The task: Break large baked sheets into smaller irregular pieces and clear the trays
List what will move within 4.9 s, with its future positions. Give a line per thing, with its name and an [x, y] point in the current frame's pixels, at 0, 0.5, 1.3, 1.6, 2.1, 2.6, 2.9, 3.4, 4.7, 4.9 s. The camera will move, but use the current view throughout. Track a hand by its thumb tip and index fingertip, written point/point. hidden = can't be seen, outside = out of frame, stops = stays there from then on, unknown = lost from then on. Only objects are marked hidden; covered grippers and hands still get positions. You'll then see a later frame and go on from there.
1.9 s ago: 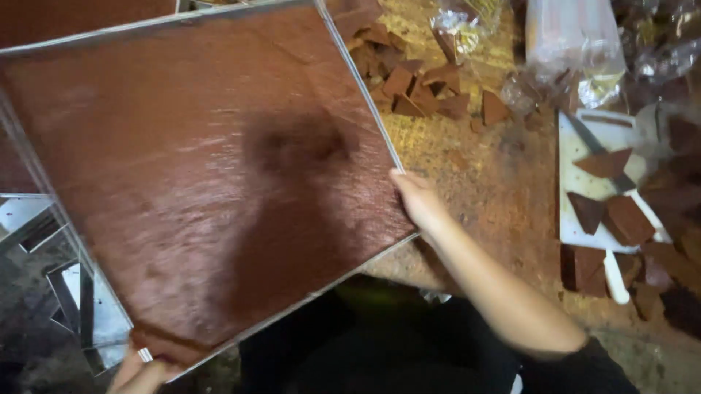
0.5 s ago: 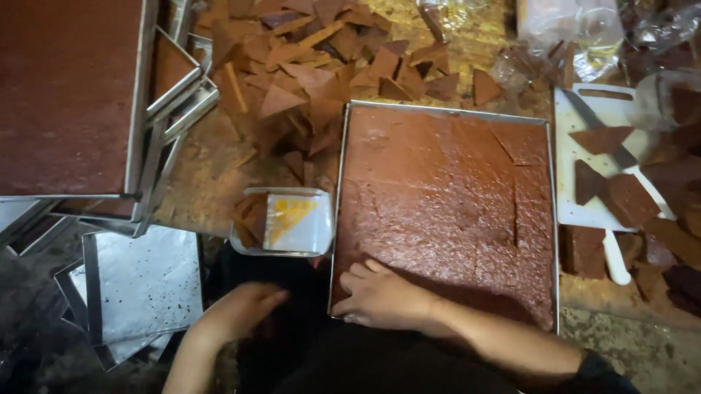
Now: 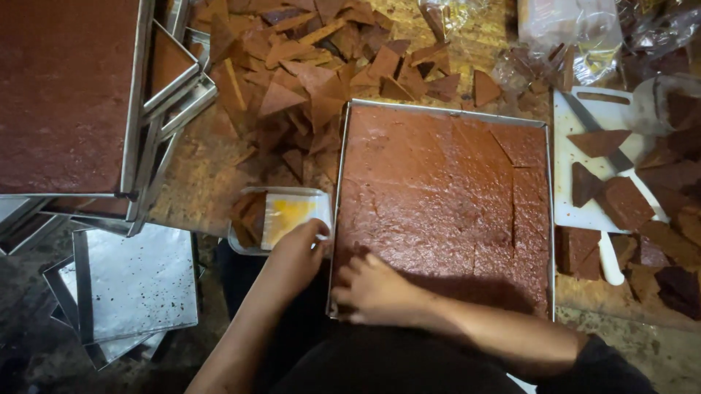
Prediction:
brown baked triangle: hidden hidden hidden [390, 211] [406, 221] [463, 231] hidden hidden hidden hidden
clear bag with yellow label: hidden hidden [300, 218] [323, 213] [351, 190] [369, 223] [366, 202] hidden hidden hidden
left hand: [325, 244]/[326, 237] [339, 245]/[352, 213] [321, 238]/[325, 230] [343, 241]/[357, 218] [368, 236]/[376, 201] [384, 273]/[400, 257] [406, 257]/[418, 231] [335, 235]/[328, 236] [325, 236]/[326, 231] [340, 247]/[355, 209]
right hand: [351, 320]/[340, 294] [382, 245]/[374, 230] [359, 282]/[358, 249] [406, 231]/[407, 206] [446, 245]/[447, 223] [479, 244]/[479, 223] [408, 270]/[403, 258] [406, 260]/[386, 206] [409, 199]/[401, 178] [393, 243]/[390, 228]

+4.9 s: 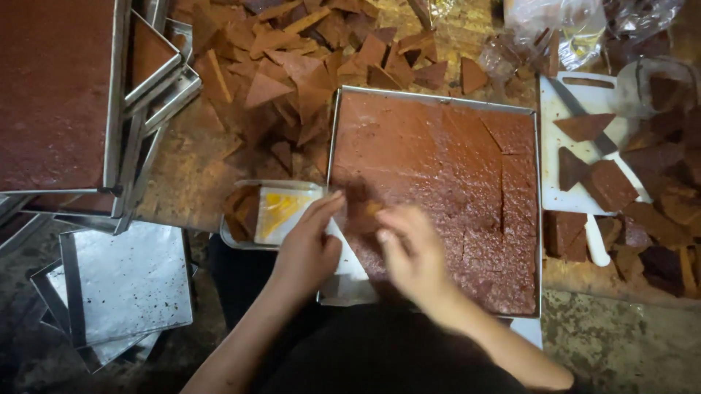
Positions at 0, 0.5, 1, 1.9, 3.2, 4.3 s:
brown baked triangle: hidden hidden [354, 227] [429, 177] [438, 181] [436, 185]
left hand: [331, 237]/[344, 199] [322, 234]/[321, 227] [326, 233]/[334, 223] [327, 235]/[344, 228] [317, 233]/[336, 217] [323, 216]/[319, 218]
right hand: [383, 231]/[379, 216] [368, 193]/[371, 185] [368, 237]/[357, 226] [407, 179]/[441, 180] [481, 227]/[482, 203] [437, 201]/[450, 192]

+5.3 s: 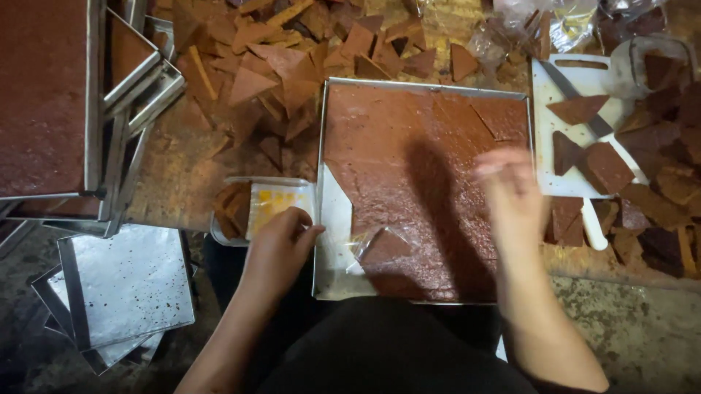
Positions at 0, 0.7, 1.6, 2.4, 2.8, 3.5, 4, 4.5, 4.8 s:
brown baked triangle: hidden [344, 179] [393, 201] [363, 230] [355, 228] hidden hidden hidden hidden
left hand: [322, 229]/[310, 224] [307, 227]/[323, 209] [311, 228]/[327, 212] [354, 241]/[369, 216] [349, 239]/[356, 198] [314, 236]/[310, 228] [366, 254]/[381, 237] [310, 230]/[301, 223] [315, 231]/[306, 225]
right hand: [476, 166]/[478, 165] [375, 158]/[385, 164] [424, 209]/[414, 206] [390, 236]/[377, 224] [366, 251]/[355, 223] [402, 235]/[394, 220] [366, 249]/[358, 206] [324, 219]/[332, 192] [345, 241]/[353, 207]

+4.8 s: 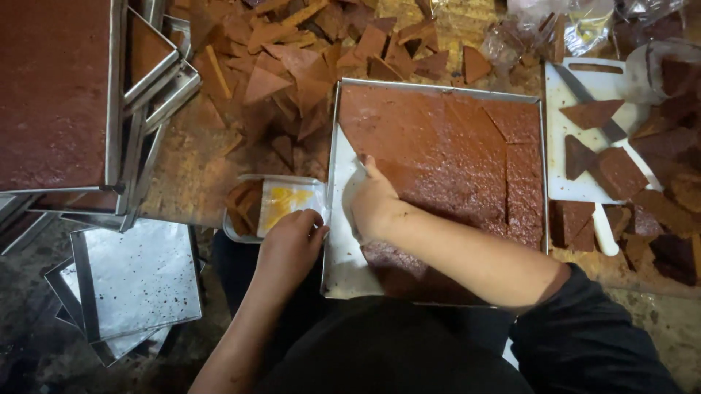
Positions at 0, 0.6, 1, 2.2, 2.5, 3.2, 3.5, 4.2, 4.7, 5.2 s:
brown baked triangle: hidden [416, 184] [423, 198] [423, 198] [423, 198] [377, 212] [408, 236] hidden hidden hidden
left hand: [327, 230]/[318, 224] [321, 230]/[323, 219] [355, 225]/[366, 184] [382, 236]/[407, 202] [326, 223]/[329, 205] [356, 233]/[361, 184] [401, 248]/[401, 234] [350, 238]/[364, 213] [334, 225]/[331, 203] [327, 234]/[334, 224]
right hand: [357, 241]/[365, 207] [419, 207]/[425, 170] [390, 243]/[364, 216] [389, 234]/[385, 231] [471, 182]/[488, 130] [400, 239]/[384, 223] [426, 247]/[418, 245] [429, 236]/[426, 216] [438, 191]/[430, 136] [392, 268]/[384, 243]

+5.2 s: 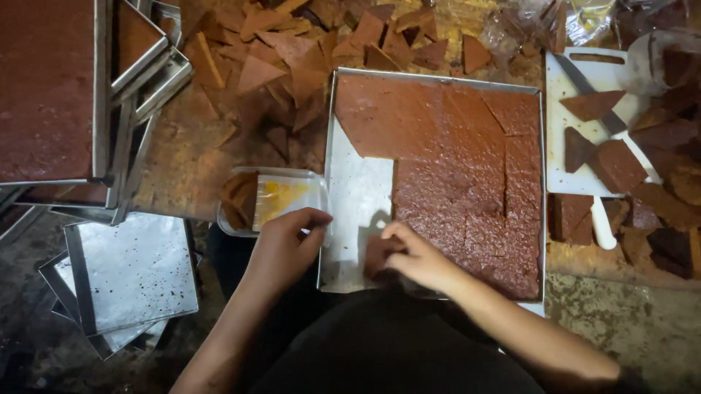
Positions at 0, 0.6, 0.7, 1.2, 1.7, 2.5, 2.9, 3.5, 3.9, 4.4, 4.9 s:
brown baked triangle: [380, 256] [418, 217] [397, 229] hidden hidden hidden hidden hidden hidden hidden hidden
clear bag with yellow label: [287, 200] [345, 182] [353, 188] hidden hidden hidden hidden hidden hidden hidden hidden
brown baked triangle: hidden hidden hidden hidden [350, 115] [347, 118] [349, 156] [367, 157] [367, 157] [367, 157] [348, 161]
left hand: [325, 230]/[331, 220] [364, 231]/[387, 194] [363, 231]/[387, 196] [323, 227]/[320, 222] [327, 223]/[340, 194] [318, 236]/[322, 225] [311, 222]/[312, 231] [308, 214]/[303, 227] [311, 209]/[307, 221] [306, 209]/[312, 217] [320, 227]/[314, 215]
right hand: [390, 264]/[382, 239] [423, 236]/[451, 222] [412, 251]/[409, 239] [457, 188]/[481, 128] [363, 233]/[348, 223] [345, 145]/[356, 118] [370, 176]/[371, 174] [527, 64]/[538, 67] [471, 157]/[450, 151] [508, 56]/[491, 53] [366, 183]/[365, 166]

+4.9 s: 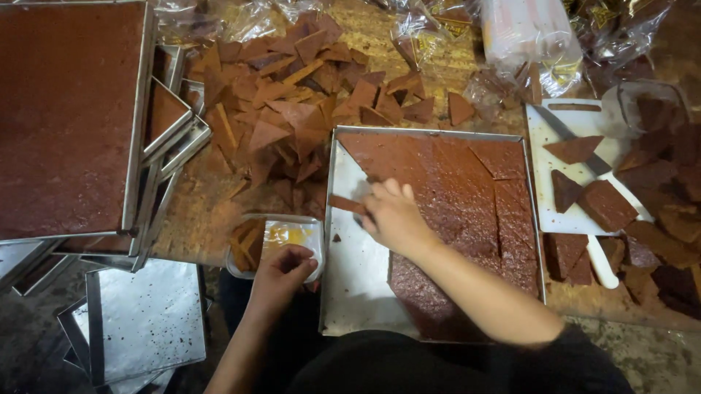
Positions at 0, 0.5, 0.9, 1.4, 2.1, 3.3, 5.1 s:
brown baked triangle: [348, 205] [419, 211] [438, 234] [458, 223] hidden hidden hidden
left hand: [322, 267]/[316, 256] [306, 264]/[317, 242] [307, 269]/[324, 244] [342, 278]/[357, 247] [318, 276]/[315, 259] [320, 263]/[322, 262] [207, 125]/[196, 94]
right hand: [364, 225]/[363, 209] [426, 235]/[431, 228] [451, 251]/[442, 235] [481, 226]/[474, 215] [481, 166]/[480, 127] [648, 85]/[630, 69] [469, 229]/[495, 193]

